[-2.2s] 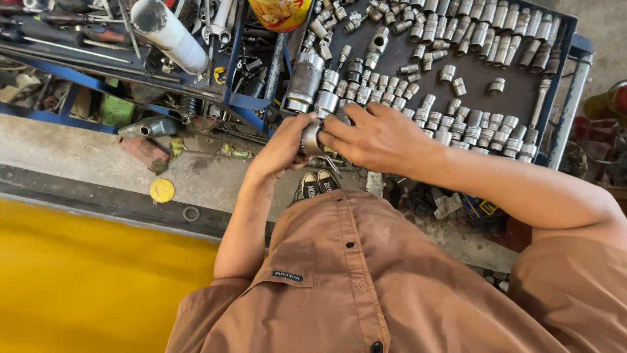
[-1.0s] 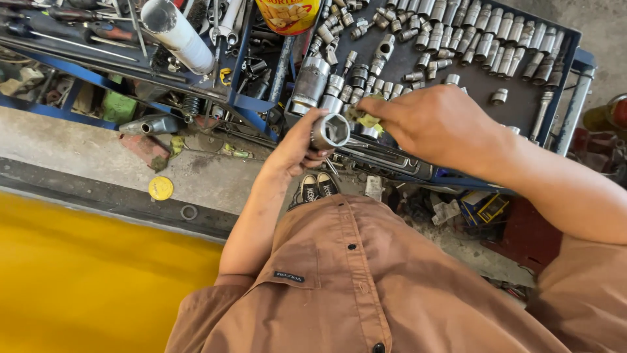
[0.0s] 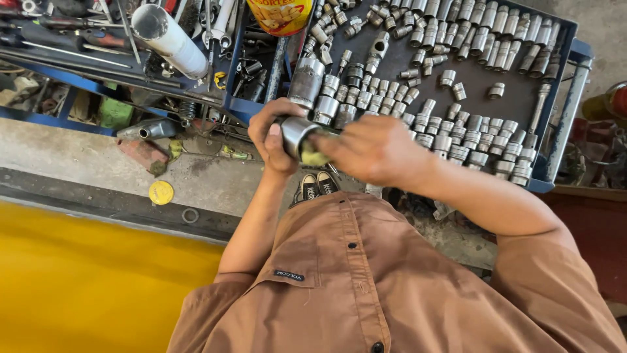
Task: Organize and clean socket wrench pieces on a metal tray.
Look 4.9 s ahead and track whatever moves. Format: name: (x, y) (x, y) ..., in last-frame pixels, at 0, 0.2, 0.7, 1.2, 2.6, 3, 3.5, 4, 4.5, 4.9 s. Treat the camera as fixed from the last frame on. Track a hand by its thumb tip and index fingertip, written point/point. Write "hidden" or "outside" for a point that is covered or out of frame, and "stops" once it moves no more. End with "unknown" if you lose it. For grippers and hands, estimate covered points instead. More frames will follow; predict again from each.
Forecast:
large chrome socket: (299, 137) (296, 135) (278, 128) (297, 137) (368, 112) hidden hidden hidden hidden hidden
large stepped chrome socket: (376, 119) (376, 119) (376, 119) (376, 119) (376, 119) (376, 119) (376, 119) (376, 119) (376, 119) (396, 123)
dirty yellow-green rag: (313, 154) (318, 144) (330, 119) (316, 146) (390, 114) (387, 113) (394, 111) (396, 107) (432, 119) (440, 127)
left hand: (283, 128)/(300, 113) (278, 121)/(288, 112) (252, 116)/(266, 106) (274, 129)/(285, 116) (370, 119)/(372, 110) (358, 104)/(355, 101) (374, 105)/(371, 102) (387, 104)/(386, 102) (391, 114)/(398, 95) (392, 136)/(391, 119)
right hand: (334, 147)/(319, 137) (341, 150)/(320, 136) (343, 131)/(338, 109) (323, 152)/(313, 138) (383, 124)/(394, 105) (383, 123)/(393, 105) (383, 118)/(395, 112) (404, 102)/(398, 96) (438, 117)/(443, 109) (446, 126)/(451, 119)

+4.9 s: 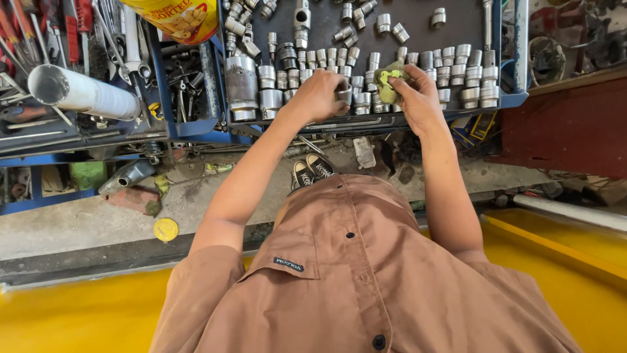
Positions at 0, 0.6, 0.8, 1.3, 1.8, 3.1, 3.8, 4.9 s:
large stepped chrome socket: (343, 97) (339, 96) (336, 99) (339, 96) (340, 94) (365, 108) hidden (363, 110)
dirty yellow-green rag: (390, 81) (359, 113) (354, 95) (357, 108) (356, 111) (380, 96) (358, 108) (363, 101)
left hand: (347, 109)/(339, 93) (341, 114)/(343, 107) (337, 100)/(335, 86) (336, 109)/(340, 95) (337, 112)/(341, 101) (363, 122)/(364, 91) (360, 121)/(359, 84) (359, 125)/(361, 74)
right hand: (394, 79)/(398, 67) (359, 98)/(364, 101) (343, 92)/(360, 99) (349, 109)/(357, 100) (349, 111)/(355, 98) (381, 101)/(388, 78) (371, 114)/(364, 101) (374, 101)/(368, 89)

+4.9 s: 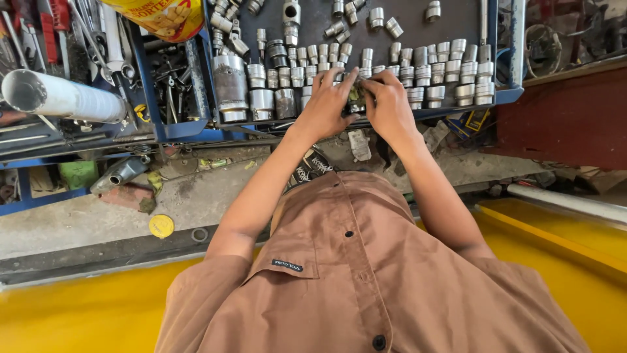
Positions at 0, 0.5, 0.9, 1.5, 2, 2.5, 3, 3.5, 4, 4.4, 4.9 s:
large stepped chrome socket: (356, 105) (352, 102) (352, 112) (353, 126) stops
dirty yellow-green rag: (357, 95) (358, 100) (355, 96) (150, 83) (286, 101) (393, 129) (484, 124) (520, 92) hidden hidden hidden
left hand: (353, 119)/(355, 66) (354, 119)/(356, 68) (355, 106)/(354, 86) (149, 89)/(127, 77) (285, 110)/(276, 91) (382, 145)/(390, 112) (373, 113)/(372, 99) (379, 96)/(378, 82) (287, 82)/(281, 68) (282, 79)/(278, 63) (319, 80)/(314, 62)
right hand: (368, 94)/(362, 82) (367, 113)/(357, 104) (377, 100)/(377, 88) (371, 97)/(367, 95) (317, 118)/(316, 100) (390, 131)/(392, 116) (471, 129)/(479, 118) (516, 103)/(533, 87) (506, 98)/(520, 98) (492, 140)/(491, 136) unknown

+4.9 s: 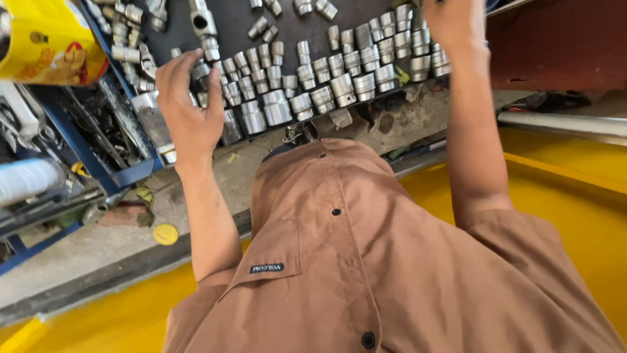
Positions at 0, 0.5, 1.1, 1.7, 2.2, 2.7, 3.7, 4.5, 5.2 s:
large chrome socket: (253, 117) (253, 117) (253, 117) (247, 111) (247, 109) (247, 94) stops
large stepped chrome socket: (277, 108) (277, 108) (277, 108) (268, 104) (271, 102) (268, 97) (261, 89) (261, 87) (270, 83)
left hand: (214, 69)/(198, 51) (234, 63)/(221, 46) (221, 88)/(195, 62) (249, 134)/(236, 93) (251, 130)/(235, 88) (238, 84)/(239, 101) (201, 80)/(188, 61) (269, 105)/(249, 56) (279, 85)/(256, 89)

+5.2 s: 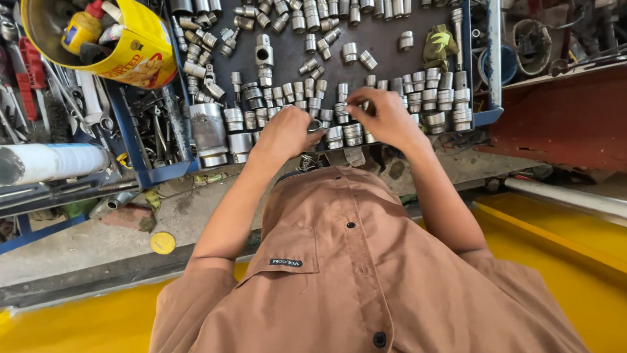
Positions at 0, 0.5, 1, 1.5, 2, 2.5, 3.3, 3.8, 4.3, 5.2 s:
dirty yellow-green rag: (439, 46) (439, 46) (439, 46) (439, 46) (439, 46) (439, 46) (439, 46) (439, 46) (439, 46) (421, 26)
short chrome socket: (350, 52) (350, 52) (350, 52) (350, 52) (350, 52) (357, 49) (370, 56) (392, 48) (395, 48) (391, 36)
short chrome socket: (368, 60) (368, 60) (368, 60) (368, 60) (372, 57) (364, 67) (384, 49) (410, 50) (409, 53) hidden
left hand: (323, 135)/(302, 133) (321, 132)/(300, 121) (311, 149)/(309, 113) (319, 135)/(312, 115) (344, 73)/(341, 55) (352, 52)/(358, 43) (368, 69)/(369, 46) (387, 66)/(399, 34) (398, 60)/(403, 33) (398, 42)/(400, 20)
right hand: (348, 107)/(349, 100) (327, 111)/(321, 100) (328, 106)/(318, 93) (325, 106)/(319, 101) (369, 60)/(376, 46) (359, 74)/(372, 66) (390, 45)/(396, 35) (410, 55)/(414, 39) (409, 65)/(416, 43) (419, 33)/(430, 27)

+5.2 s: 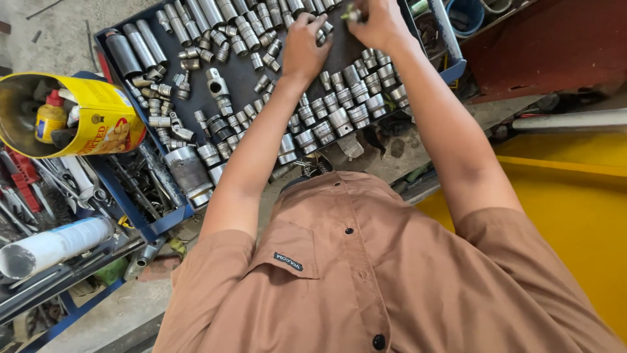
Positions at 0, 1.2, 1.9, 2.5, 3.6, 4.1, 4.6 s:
small slim chrome socket: (274, 47) (274, 47) (274, 47) (278, 47) (306, 20) stops
small narrow steel socket: (262, 83) (262, 83) (262, 83) (268, 78) (271, 75) stops
left hand: (332, 37)/(326, 17) (379, 37)/(381, 15) (338, 33)/(335, 18) (274, 83)/(260, 73) (267, 80)/(258, 73) (271, 82)/(256, 74) (271, 79)/(255, 68)
right hand: (351, 21)/(360, 11) (404, 32)/(395, 22) (382, 23)/(373, 15) (291, 63)/(273, 47) (307, 22)/(312, 16) (309, 29)/(297, 14) (274, 62)/(280, 46)

